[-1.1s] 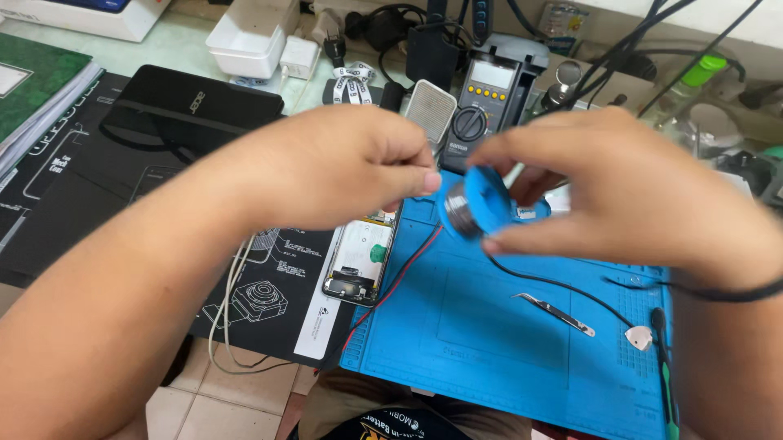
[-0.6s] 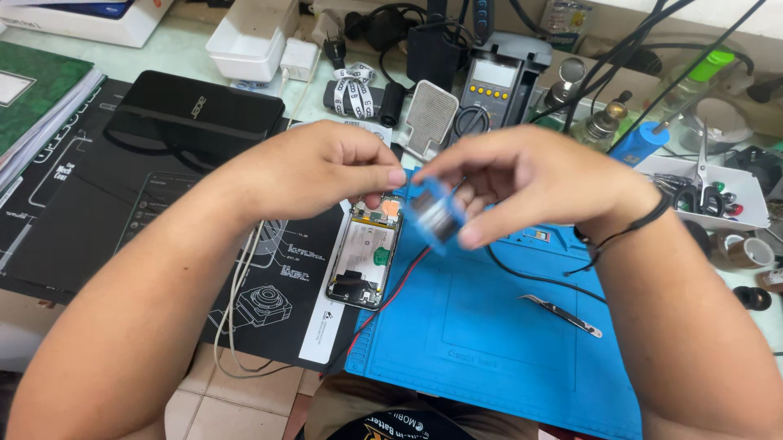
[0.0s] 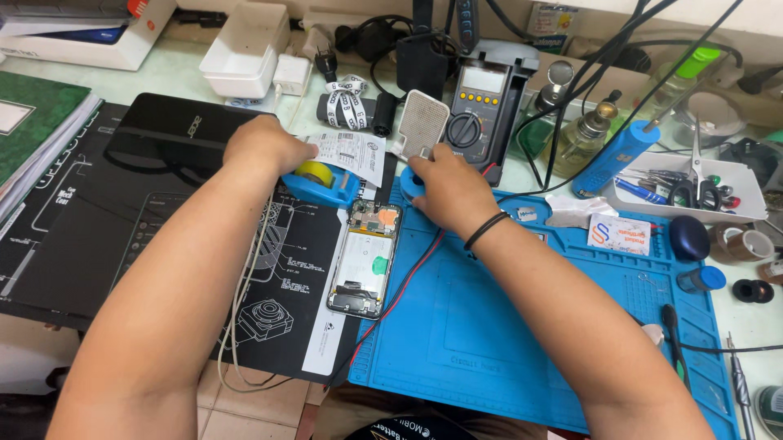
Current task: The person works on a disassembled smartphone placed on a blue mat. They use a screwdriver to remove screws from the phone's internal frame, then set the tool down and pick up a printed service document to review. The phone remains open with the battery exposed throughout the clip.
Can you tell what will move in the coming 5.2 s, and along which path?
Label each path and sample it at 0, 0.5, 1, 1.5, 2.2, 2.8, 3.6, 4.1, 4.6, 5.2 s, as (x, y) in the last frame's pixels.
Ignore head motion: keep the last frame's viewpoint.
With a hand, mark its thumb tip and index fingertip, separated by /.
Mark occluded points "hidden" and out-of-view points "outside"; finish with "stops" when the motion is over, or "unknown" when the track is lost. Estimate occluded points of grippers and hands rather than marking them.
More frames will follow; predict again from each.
printed paper service form: (351, 154) (260, 91) (433, 308) (485, 348) (485, 349) (492, 348) (494, 345) (496, 342) (496, 342) (480, 343)
left hand: (324, 151)/(284, 141) (275, 109)/(267, 83) (429, 388)/(423, 312) (460, 351)/(458, 313) (444, 349)/(438, 312) (438, 351)/(439, 326) (441, 353)/(443, 327) (443, 349)/(446, 322) (443, 347)/(446, 320) (429, 350)/(429, 324)
right hand: (413, 203)/(410, 162) (451, 240)/(451, 216) (470, 333)/(454, 309) (524, 358)/(522, 325) (528, 370)/(526, 365) (539, 374)/(537, 368) (542, 374)/(545, 365) (545, 374)/(547, 362) (543, 373)/(545, 361) (523, 376)/(525, 362)

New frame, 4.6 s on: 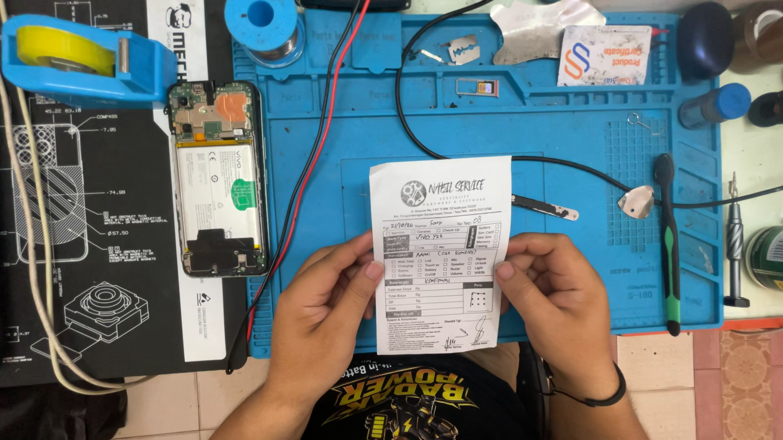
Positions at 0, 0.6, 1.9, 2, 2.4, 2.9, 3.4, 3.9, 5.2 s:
printed paper service form: (439, 255) (420, 254) (436, 254) (439, 253) (442, 254) (435, 254) stops
left hand: (378, 271)/(378, 234) (365, 272)/(362, 238) (381, 276)/(379, 237) (383, 276)/(380, 237) (387, 275)/(384, 235) (382, 277)/(377, 233) (381, 280)/(372, 232) stops
right hand: (504, 265)/(505, 250) (481, 271)/(482, 254) (497, 267)/(496, 252) (499, 267)/(497, 252) (501, 266)/(501, 252) (495, 269)/(496, 253) stops

